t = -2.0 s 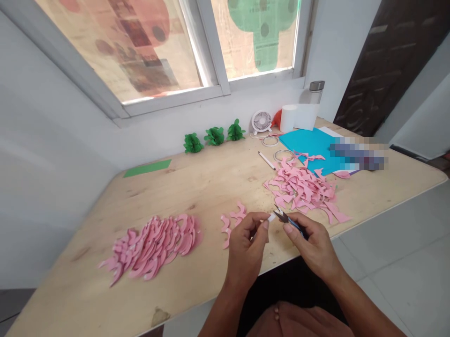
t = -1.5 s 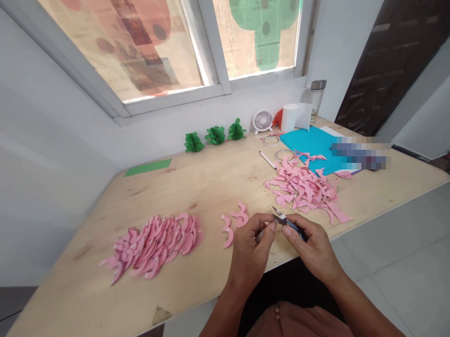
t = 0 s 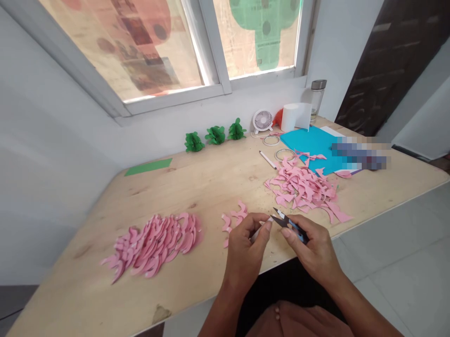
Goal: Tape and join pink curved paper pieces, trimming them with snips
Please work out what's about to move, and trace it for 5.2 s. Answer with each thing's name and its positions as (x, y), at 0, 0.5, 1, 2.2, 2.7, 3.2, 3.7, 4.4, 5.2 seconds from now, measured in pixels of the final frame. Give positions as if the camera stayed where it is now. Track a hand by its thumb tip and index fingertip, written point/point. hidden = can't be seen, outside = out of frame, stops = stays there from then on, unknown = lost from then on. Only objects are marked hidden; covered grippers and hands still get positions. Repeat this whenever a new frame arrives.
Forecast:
blue-handled thread snips: (290, 227) (290, 227) (292, 224) (290, 226) (289, 226) (291, 226) (303, 216) (293, 217) (265, 237)
thin roll of double-sided tape: (257, 232) (257, 229) (257, 228) (258, 227) (257, 227) (258, 227) (255, 198) (266, 196) (262, 198)
left hand: (272, 225)/(273, 224) (270, 218)/(271, 218) (270, 219)/(271, 219) (269, 220)/(269, 216) (270, 220)/(269, 217) (272, 221)/(272, 219) (270, 201)/(274, 199) (267, 209)/(269, 206) (245, 227)/(246, 224)
right hand: (284, 230)/(280, 224) (282, 229)/(276, 229) (285, 225)/(281, 226) (281, 229)/(277, 227) (282, 228)/(276, 227) (285, 226)/(281, 227) (295, 218)/(293, 215) (287, 221)/(286, 215) (260, 241)/(261, 231)

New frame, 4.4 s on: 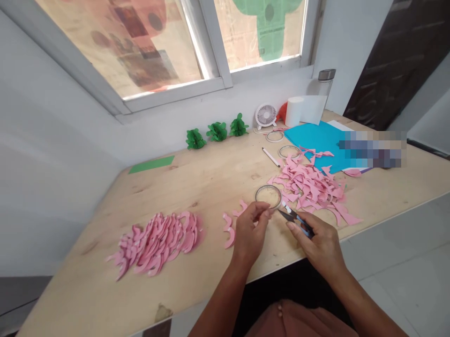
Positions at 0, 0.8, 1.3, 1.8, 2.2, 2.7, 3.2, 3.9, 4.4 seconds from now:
blue-handled thread snips: (297, 220) (266, 240) (267, 240) (267, 241) (266, 242) (265, 244) (265, 244) (267, 248) (268, 249)
left hand: (269, 211)/(271, 208) (245, 230)/(247, 226) (243, 234)/(251, 231) (244, 235)/(249, 234) (243, 235)/(249, 234) (244, 231)/(247, 233) (245, 230)/(245, 223) (244, 239)/(251, 215) (246, 243)/(259, 220)
right hand: (290, 224)/(289, 217) (261, 245)/(263, 234) (262, 246)/(264, 236) (261, 247)/(263, 236) (261, 247)/(263, 236) (260, 249)/(262, 238) (261, 250)/(262, 238) (262, 252)/(261, 240) (262, 252)/(263, 243)

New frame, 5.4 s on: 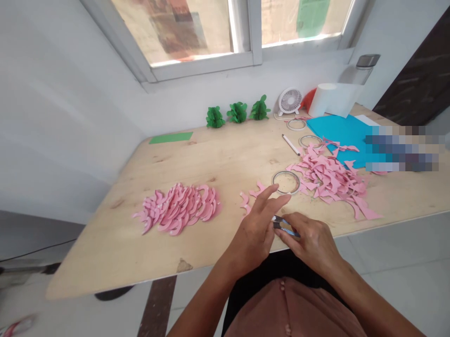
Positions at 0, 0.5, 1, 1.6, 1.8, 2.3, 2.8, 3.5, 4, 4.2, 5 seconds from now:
blue-handled thread snips: (285, 227) (285, 228) (285, 228) (283, 228) (283, 227) (310, 213) (327, 196) (330, 201) stops
left hand: (269, 223)/(292, 200) (269, 223)/(293, 204) (268, 220)/(291, 204) (265, 220)/(284, 199) (266, 222)/(281, 198) (268, 212)/(266, 188) (272, 206)/(263, 184) (278, 207)/(264, 184) stops
right hand: (280, 228)/(280, 223) (280, 228)/(279, 222) (279, 228)/(279, 223) (278, 230)/(279, 226) (279, 228)/(279, 223) (305, 215)/(306, 207) (318, 196)/(327, 194) (294, 209)/(289, 208) (286, 212)/(282, 214) (285, 213)/(282, 217) (285, 214)/(285, 222)

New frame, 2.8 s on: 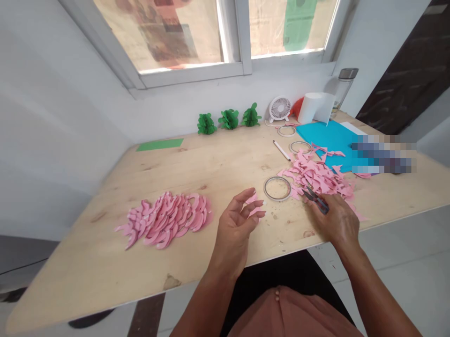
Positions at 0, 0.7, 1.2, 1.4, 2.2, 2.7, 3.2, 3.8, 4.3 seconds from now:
small white tape piece: hidden (269, 216) (268, 219) (268, 219) (267, 219) (276, 217) (273, 213) (246, 222) (228, 226)
left hand: (262, 214)/(254, 192) (268, 214)/(255, 191) (269, 215)/(254, 190) (268, 215)/(255, 190) (269, 217)/(255, 192) (264, 215)/(250, 193) (228, 224)/(217, 204) (222, 225)/(209, 207) (221, 229)/(206, 208)
right hand: (309, 201)/(317, 198) (285, 215)/(280, 215) (277, 219)/(273, 221) (276, 219)/(273, 224) (276, 221)/(276, 229) (280, 218)/(282, 224) (277, 215)/(277, 216) (253, 229)/(248, 225) (238, 233)/(234, 228)

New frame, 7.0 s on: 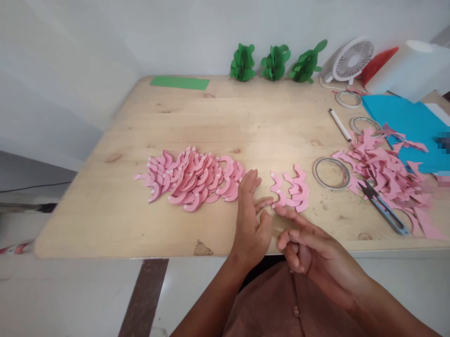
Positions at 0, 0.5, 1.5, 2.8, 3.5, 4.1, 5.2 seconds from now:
left hand: (266, 212)/(258, 175) (267, 211)/(258, 175) (264, 213)/(252, 176) (275, 228)/(244, 189) (280, 232)/(241, 185) (274, 231)/(237, 186) (282, 216)/(262, 173)
right hand: (289, 230)/(278, 212) (288, 229)/(277, 210) (286, 233)/(275, 210) stops

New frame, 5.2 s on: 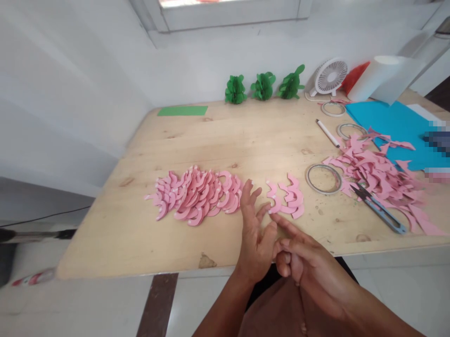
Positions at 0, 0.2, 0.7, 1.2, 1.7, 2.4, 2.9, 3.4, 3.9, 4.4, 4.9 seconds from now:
left hand: (275, 222)/(252, 183) (272, 222)/(252, 184) (272, 219)/(250, 183) (271, 220)/(249, 183) (270, 230)/(244, 195) (267, 227)/(241, 193) (269, 226)/(244, 192) (272, 228)/(249, 191) (272, 226)/(252, 191) (261, 223)/(233, 192) (256, 224)/(224, 197)
right hand: (281, 240)/(273, 216) (281, 241)/(274, 216) (280, 238)/(273, 215) (280, 238)/(273, 216) (280, 240)/(273, 216) (281, 239)/(273, 216) (282, 239)/(273, 216) (281, 238)/(273, 216) (285, 240)/(275, 218) (291, 234)/(286, 201) (280, 230)/(265, 206)

